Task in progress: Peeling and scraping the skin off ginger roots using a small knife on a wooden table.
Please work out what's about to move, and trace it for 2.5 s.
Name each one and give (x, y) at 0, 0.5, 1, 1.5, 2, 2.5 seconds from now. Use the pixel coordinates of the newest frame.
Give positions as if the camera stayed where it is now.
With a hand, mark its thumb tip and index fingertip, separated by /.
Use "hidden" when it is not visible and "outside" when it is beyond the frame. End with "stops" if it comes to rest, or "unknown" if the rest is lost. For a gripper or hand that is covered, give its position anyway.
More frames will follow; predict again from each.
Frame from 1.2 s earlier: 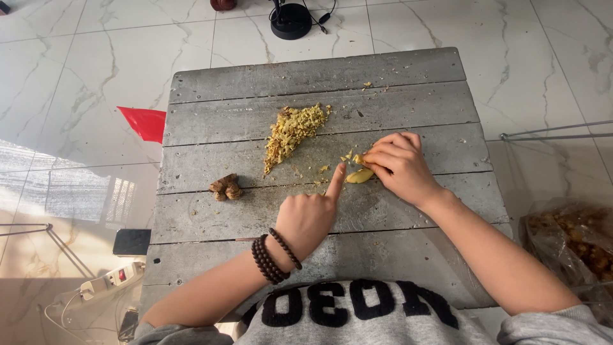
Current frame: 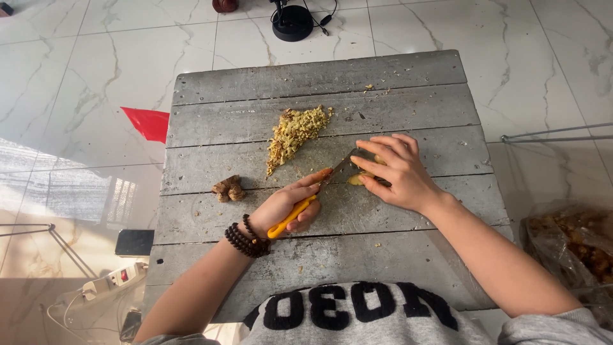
small knife with yellow handle: (312, 195) (312, 194) (313, 194) (314, 183) (349, 168) (346, 177)
left hand: (314, 187)/(328, 171) (312, 186)/(327, 174) (313, 186)/(328, 175) (316, 197)/(320, 158) (329, 210)/(347, 175) (331, 219)/(345, 181)
right hand: (360, 178)/(353, 163) (359, 180)/(352, 167) (357, 181)/(351, 166) (367, 165)/(365, 157) stops

